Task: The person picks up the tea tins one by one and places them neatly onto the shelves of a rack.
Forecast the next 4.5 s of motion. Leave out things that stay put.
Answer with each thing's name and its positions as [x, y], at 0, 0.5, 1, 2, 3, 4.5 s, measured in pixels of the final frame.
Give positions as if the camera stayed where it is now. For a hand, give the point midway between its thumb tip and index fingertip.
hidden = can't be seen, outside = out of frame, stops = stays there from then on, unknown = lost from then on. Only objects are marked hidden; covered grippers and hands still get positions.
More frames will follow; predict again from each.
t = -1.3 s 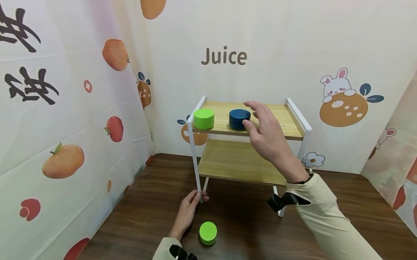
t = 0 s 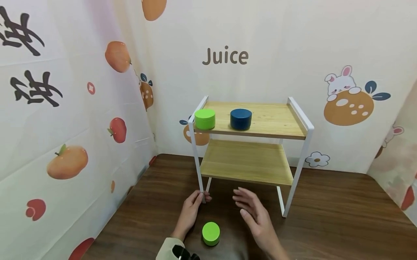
right hand: [240, 199] [224, 219] [218, 224] [213, 229] [210, 233] [211, 234]

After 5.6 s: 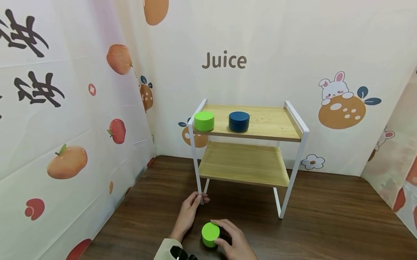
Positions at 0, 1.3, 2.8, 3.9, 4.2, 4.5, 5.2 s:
lime green round tea tin: [210, 235] [222, 211] [236, 186] [245, 171] [248, 167] [249, 163] [259, 154]
right hand: [212, 231] [222, 208] [239, 184] [249, 168] [252, 163] [254, 160] [264, 150]

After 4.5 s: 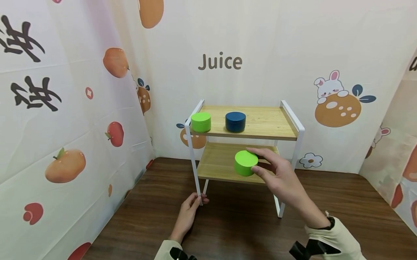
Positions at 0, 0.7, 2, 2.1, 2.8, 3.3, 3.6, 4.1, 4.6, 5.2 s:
lime green round tea tin: [246, 162] [256, 153] [269, 123] [270, 121] [275, 119] [275, 122] stops
right hand: [250, 159] [260, 149] [275, 117] [276, 117] [280, 115] [280, 117] [281, 117] [281, 116] [283, 116] [293, 129]

